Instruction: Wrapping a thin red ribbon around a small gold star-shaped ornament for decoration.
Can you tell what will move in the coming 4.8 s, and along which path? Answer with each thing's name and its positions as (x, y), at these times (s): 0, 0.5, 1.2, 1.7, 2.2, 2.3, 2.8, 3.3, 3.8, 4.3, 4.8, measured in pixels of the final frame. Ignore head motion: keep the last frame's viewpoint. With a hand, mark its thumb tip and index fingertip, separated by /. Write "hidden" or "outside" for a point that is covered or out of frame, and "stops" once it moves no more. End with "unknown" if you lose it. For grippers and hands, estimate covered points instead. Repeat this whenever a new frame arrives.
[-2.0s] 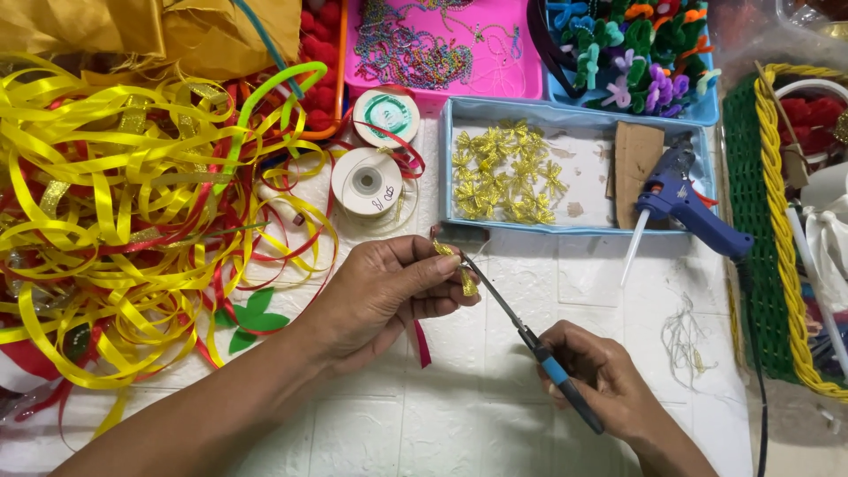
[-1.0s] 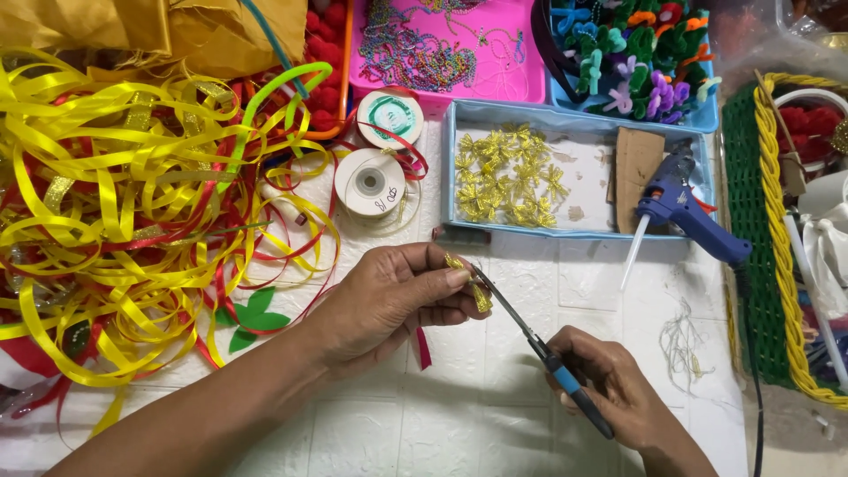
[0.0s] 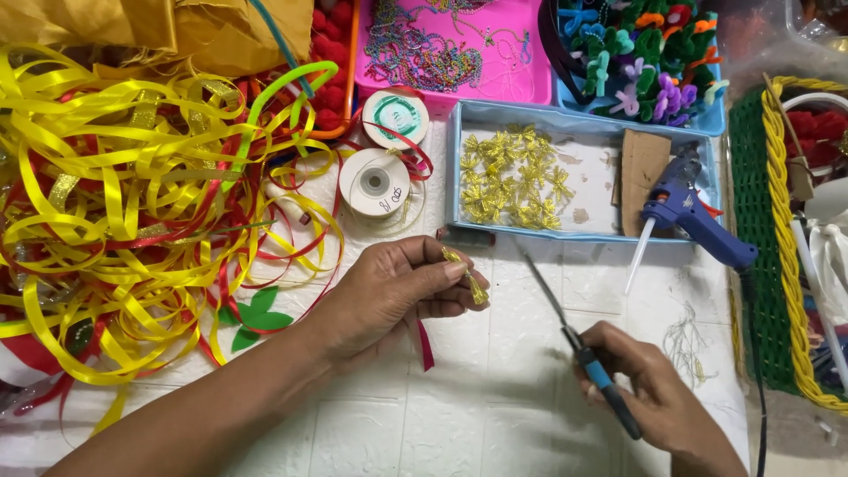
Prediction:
blue and black scissors: (579, 347) (595, 306) (643, 338) stops
small gold ribbon bow: (466, 276) (467, 273) (529, 209) (530, 228) (535, 212) (535, 212) (545, 206) (516, 193) (529, 201) stops
left hand: (461, 267)/(471, 277) (468, 272)/(466, 262) (522, 222)/(530, 211) (531, 218)/(531, 226) (520, 202)/(527, 199) (522, 199)/(531, 197) (542, 240)/(533, 195) (514, 195)/(502, 159) (524, 202)/(518, 194) (510, 203)/(517, 201) (523, 201)/(521, 205)
right hand: (583, 384)/(581, 371) (635, 341)/(641, 315) (556, 198)/(555, 183) (553, 203)/(563, 218) (557, 197)/(562, 210) (560, 196)/(566, 212) (556, 200)/(566, 212) (543, 208)/(531, 227) (548, 203)/(545, 213) (557, 203)/(558, 213) (542, 210)/(546, 220)

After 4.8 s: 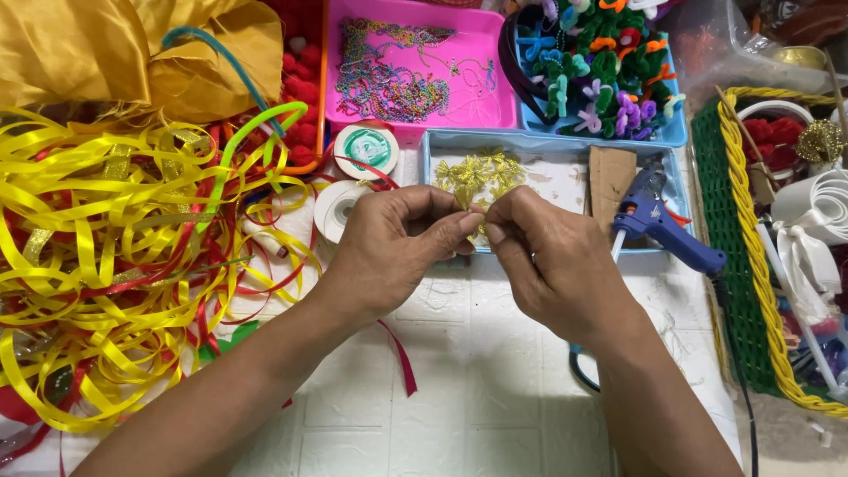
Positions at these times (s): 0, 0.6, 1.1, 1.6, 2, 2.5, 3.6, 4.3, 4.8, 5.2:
left hand: (477, 219)/(477, 223) (479, 232)/(474, 243) (476, 224)/(473, 236) (473, 238)/(467, 242) (477, 244)/(476, 243) (474, 219)/(473, 224) (471, 227)/(477, 228) (472, 227)/(476, 235) (474, 240)/(463, 252) (474, 235)/(461, 253)

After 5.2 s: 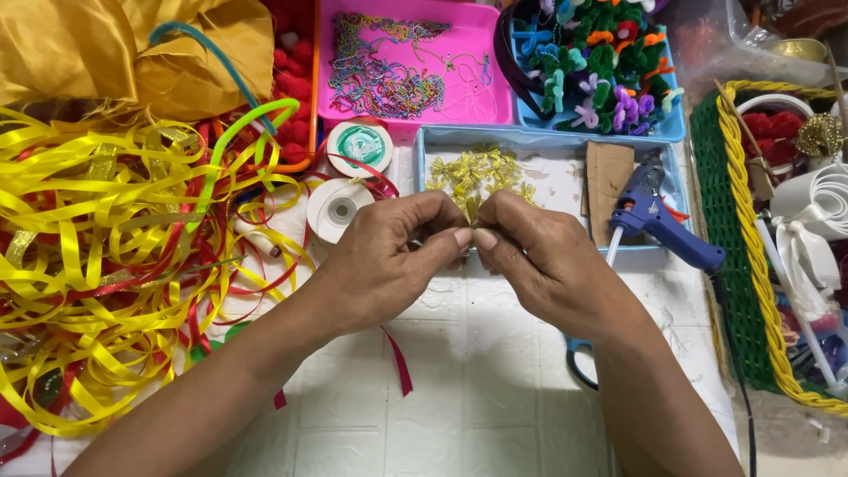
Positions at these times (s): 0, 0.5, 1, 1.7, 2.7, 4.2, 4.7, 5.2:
small gold ribbon bow: (472, 224) (471, 223) (476, 223) (477, 224) (471, 230) (446, 218) (447, 207) (446, 215)
left hand: (469, 234)/(456, 252) (458, 228)/(455, 247) (464, 226)/(452, 245) (462, 216)/(468, 208) (455, 223)/(447, 227) (435, 205)/(444, 189) (431, 199)/(436, 179) (433, 204)/(445, 192)
right hand: (477, 233)/(494, 251) (481, 232)/(493, 249) (483, 239)/(500, 263) (482, 244)/(492, 268) (485, 243)/(490, 258) (449, 220)/(445, 237) (455, 212)/(453, 227) (451, 216)/(447, 230)

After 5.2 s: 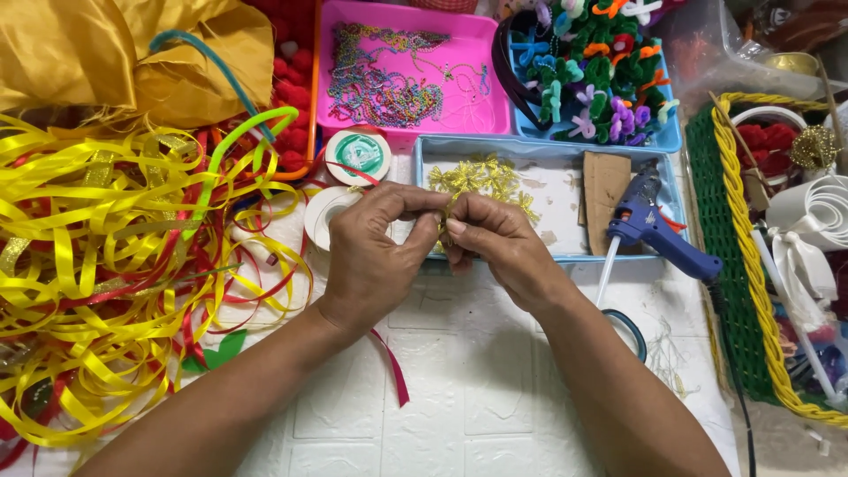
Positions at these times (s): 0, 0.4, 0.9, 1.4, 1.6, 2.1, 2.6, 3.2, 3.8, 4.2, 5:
small gold ribbon bow: (445, 220) (446, 218) (442, 217) (445, 217) (448, 213) (456, 201) (461, 208) (457, 209) (451, 207) (452, 207) (453, 215)
left hand: (433, 209)/(445, 197) (431, 213)/(436, 205) (433, 214)/(436, 192) (431, 209)/(436, 197) (436, 207)/(439, 195) (446, 199)/(446, 186) (448, 208)/(455, 198) (449, 210)/(451, 192) (443, 206)/(440, 194) (440, 199)/(432, 196) (453, 226)/(455, 220)
right hand: (450, 221)/(446, 235) (452, 221)/(447, 234) (449, 223)/(446, 236) (452, 218)/(451, 230) (455, 215)/(452, 229) (465, 201)/(459, 215) (470, 202)/(463, 216) (465, 204)/(455, 218) (458, 212)/(447, 218) (465, 207)/(446, 208) (466, 208)/(457, 211)

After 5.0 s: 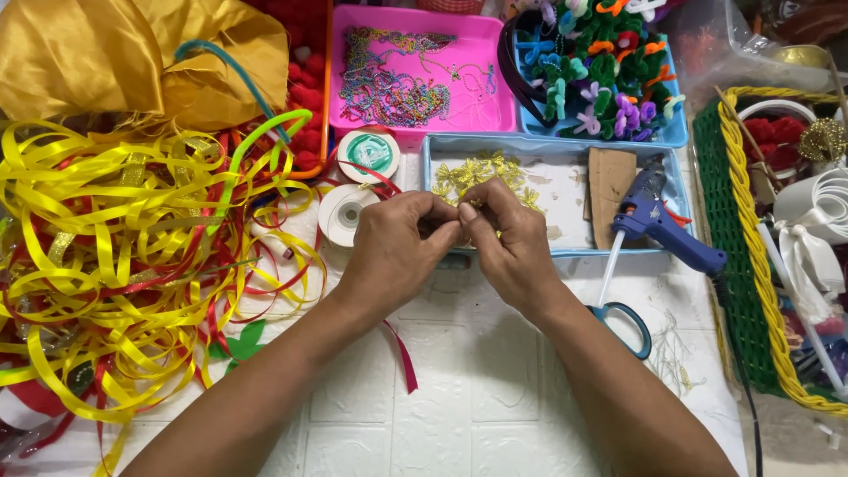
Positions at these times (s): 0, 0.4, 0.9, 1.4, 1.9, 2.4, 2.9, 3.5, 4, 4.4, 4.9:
small gold ribbon bow: (460, 212) (471, 214) (467, 216) (457, 211) (455, 214) (453, 229) (464, 209) (468, 214) (463, 214) stops
left hand: (459, 222)/(462, 217) (459, 212)/(468, 207) (457, 216)/(458, 214) (446, 192)/(451, 193) (444, 206)/(445, 200) (439, 226)/(446, 225) (450, 217)/(455, 216) (450, 223)/(453, 220) (459, 214)/(458, 210) (446, 203)/(453, 190) (446, 203)/(452, 200)
right hand: (472, 205)/(464, 208) (477, 197)/(472, 204) (471, 206)/(469, 213) (468, 209)/(455, 230) (461, 216)/(456, 245) (471, 224)/(473, 243) (466, 215)/(462, 214) (472, 219)/(480, 238) (469, 211)/(464, 220) (466, 216)/(463, 226) (471, 209)/(468, 219)

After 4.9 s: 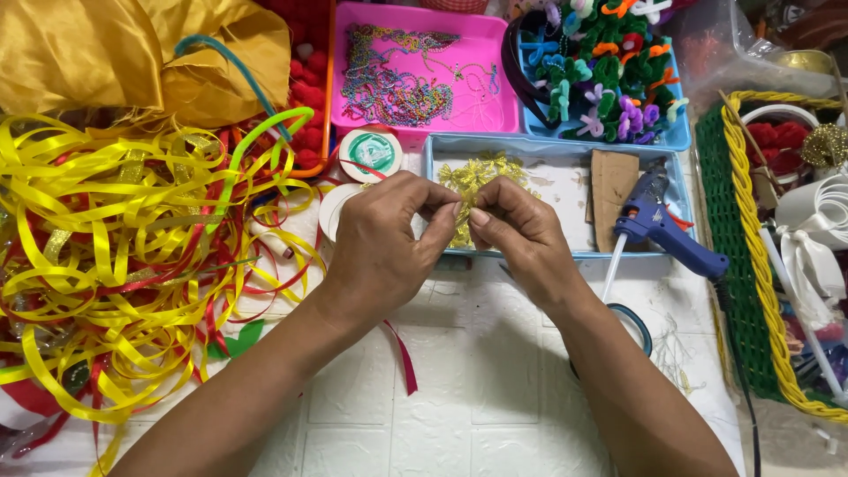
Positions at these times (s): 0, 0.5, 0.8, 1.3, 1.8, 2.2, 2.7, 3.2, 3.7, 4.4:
left hand: (451, 204)/(457, 200) (460, 210)/(467, 208) (457, 209)/(467, 205) (453, 210)/(458, 200) (454, 217)/(464, 202) (461, 203)/(466, 195) (473, 211)/(478, 209) (455, 200)/(456, 194) (460, 189)/(453, 190) (457, 191)/(453, 188)
right hand: (475, 210)/(471, 220) (488, 204)/(478, 209) (480, 208)/(471, 215) (477, 206)/(469, 215) (486, 202)/(477, 211) (484, 204)/(476, 213) (485, 202)/(479, 217) (484, 198)/(465, 204) (486, 201)/(476, 205) (498, 197)/(488, 189)

